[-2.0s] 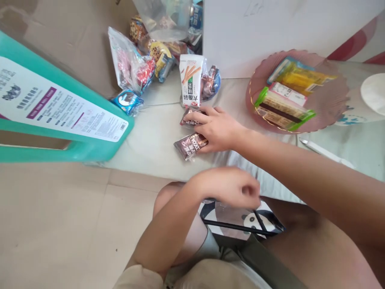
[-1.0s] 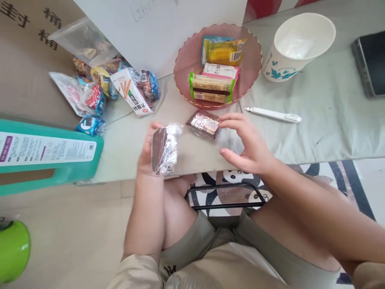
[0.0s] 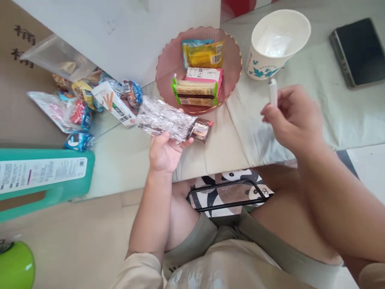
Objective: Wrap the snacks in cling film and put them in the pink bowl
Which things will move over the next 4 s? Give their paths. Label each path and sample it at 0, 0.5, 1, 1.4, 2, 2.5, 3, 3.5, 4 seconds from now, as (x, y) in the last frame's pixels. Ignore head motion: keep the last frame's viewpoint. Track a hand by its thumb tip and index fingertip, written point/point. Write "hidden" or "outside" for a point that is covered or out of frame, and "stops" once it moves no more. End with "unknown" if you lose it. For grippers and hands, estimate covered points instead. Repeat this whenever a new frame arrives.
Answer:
dark brown cocoa snack packet: (167, 121) (184, 128) (144, 123) (205, 134) (203, 135) (199, 146) (202, 152) (199, 151) (214, 141)
clear cling film sheet: (165, 120) (184, 127) (142, 121) (203, 134) (188, 131) (188, 146) (191, 150) (187, 150) (191, 140)
white utility knife: (273, 96) (202, 131) (238, 122) (257, 117) stops
left hand: (174, 125)/(179, 119) (182, 134)/(194, 128) (126, 125)/(150, 112) (207, 144)/(186, 115) (181, 124)/(178, 129) (176, 148)/(172, 148) (162, 145)/(159, 144) (164, 134)/(178, 137) (143, 127)/(174, 126)
right hand: (256, 107)/(263, 109) (200, 140)/(212, 155) (237, 127)/(239, 127) (223, 139)/(218, 123) (227, 141)/(216, 126) (218, 146)/(217, 150) (248, 136)/(240, 137) (208, 157)/(201, 144) (221, 148)/(214, 138)

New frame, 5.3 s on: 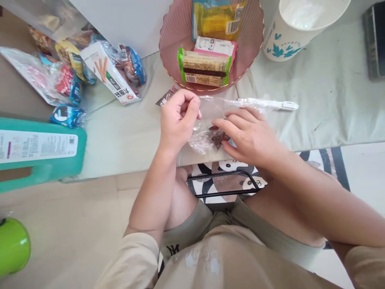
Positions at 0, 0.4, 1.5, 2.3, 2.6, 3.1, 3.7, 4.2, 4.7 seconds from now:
dark brown cocoa snack packet: (224, 135) (222, 125) (239, 144) (212, 39) (211, 41) (216, 39) stops
clear cling film sheet: (214, 124) (207, 125) (213, 131) (219, 133) (220, 133) (221, 141) (224, 126) (229, 129) (223, 134)
left hand: (201, 94)/(196, 107) (186, 92)/(183, 102) (184, 100)/(185, 106) (192, 105)/(190, 112) (194, 107)/(193, 112) (198, 118)/(197, 123) (182, 103)/(169, 96) (195, 142)/(194, 146) (196, 146)/(185, 143)
right hand: (223, 136)/(211, 129) (225, 151)/(235, 155) (245, 143)/(236, 142) (218, 45)/(202, 9) (212, 51)/(218, 37) (248, 116)/(258, 107) (278, 95)/(283, 94) (293, 93)/(302, 81) (255, 138)/(258, 140)

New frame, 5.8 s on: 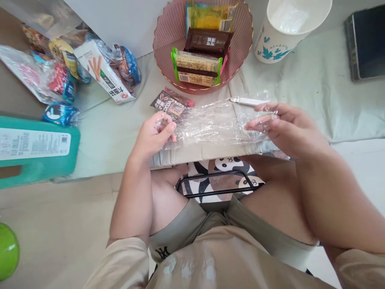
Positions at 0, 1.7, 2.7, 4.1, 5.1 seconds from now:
clear cling film sheet: (217, 124) (217, 130) (204, 150) (206, 137) (206, 134)
left hand: (178, 126)/(169, 127) (177, 131)/(174, 136) (179, 143)/(171, 139) (168, 136)/(159, 134) (165, 115)/(157, 116)
right hand: (269, 121)/(256, 111) (258, 115)/(266, 129) (215, 145)/(205, 122) (221, 135)/(228, 136) (220, 135)/(226, 132)

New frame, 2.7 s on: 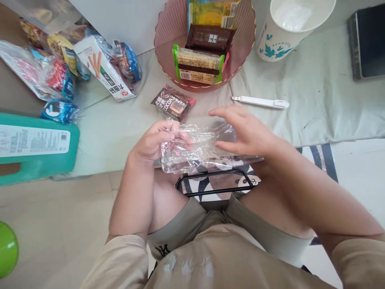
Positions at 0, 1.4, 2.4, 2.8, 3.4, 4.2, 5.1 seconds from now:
clear cling film sheet: (205, 148) (206, 135) (207, 132) (210, 96) (210, 100) (204, 89) (200, 97)
left hand: (180, 140)/(171, 137) (169, 133)/(160, 132) (166, 113)/(158, 114) (201, 130)/(203, 124) (196, 115)/(194, 116) (194, 111)/(190, 112) (183, 108)/(183, 108)
right hand: (216, 143)/(206, 120) (222, 133)/(229, 134) (221, 133)/(227, 131) (221, 123)/(234, 121) (232, 109)/(235, 107) (232, 113)/(235, 106) (227, 122)/(230, 118)

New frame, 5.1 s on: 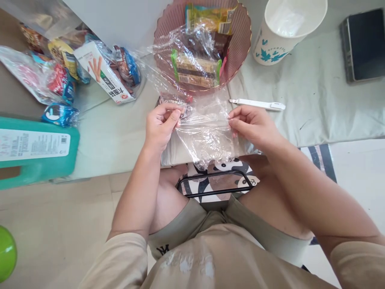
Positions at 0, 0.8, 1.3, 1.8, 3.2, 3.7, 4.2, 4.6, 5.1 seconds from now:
clear cling film sheet: (199, 100) (211, 120) (208, 104) (215, 116) (208, 96) (209, 103) (214, 106) (214, 114) (212, 120)
left hand: (182, 111)/(182, 111) (198, 123)/(195, 124) (196, 123)/(191, 124) (199, 129)/(194, 128) (186, 113)/(185, 114) (192, 121)/(192, 116) (193, 122)/(195, 116) (198, 131)/(200, 134) (187, 117)/(187, 131)
right hand: (225, 125)/(228, 120) (220, 124)/(232, 121) (240, 102)/(245, 101) (237, 100)/(238, 110) (235, 109)/(242, 111) (219, 123)/(221, 121) (229, 117)/(221, 114) (234, 117)/(230, 120) (236, 112)/(234, 109)

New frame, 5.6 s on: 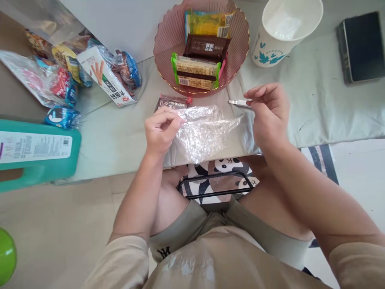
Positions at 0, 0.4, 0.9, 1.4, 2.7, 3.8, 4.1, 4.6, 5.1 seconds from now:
clear cling film sheet: (203, 132) (202, 131) (195, 132) (214, 145) (213, 118) (213, 133) (212, 127) (219, 124) (220, 122)
left hand: (180, 118)/(183, 124) (194, 129)/(182, 119) (188, 128)/(180, 116) (202, 146)/(202, 119) (197, 123)/(204, 118) (193, 121)/(195, 131) (200, 133)/(193, 122) (222, 134)/(216, 108) (222, 118)/(213, 116)
right hand: (249, 104)/(254, 100) (223, 147)/(224, 128) (217, 143)/(214, 146) (216, 142)/(222, 141) (215, 135)/(231, 132) (227, 116)/(227, 128) (219, 130)/(225, 123) (215, 138)/(223, 139) (224, 122)/(230, 124)

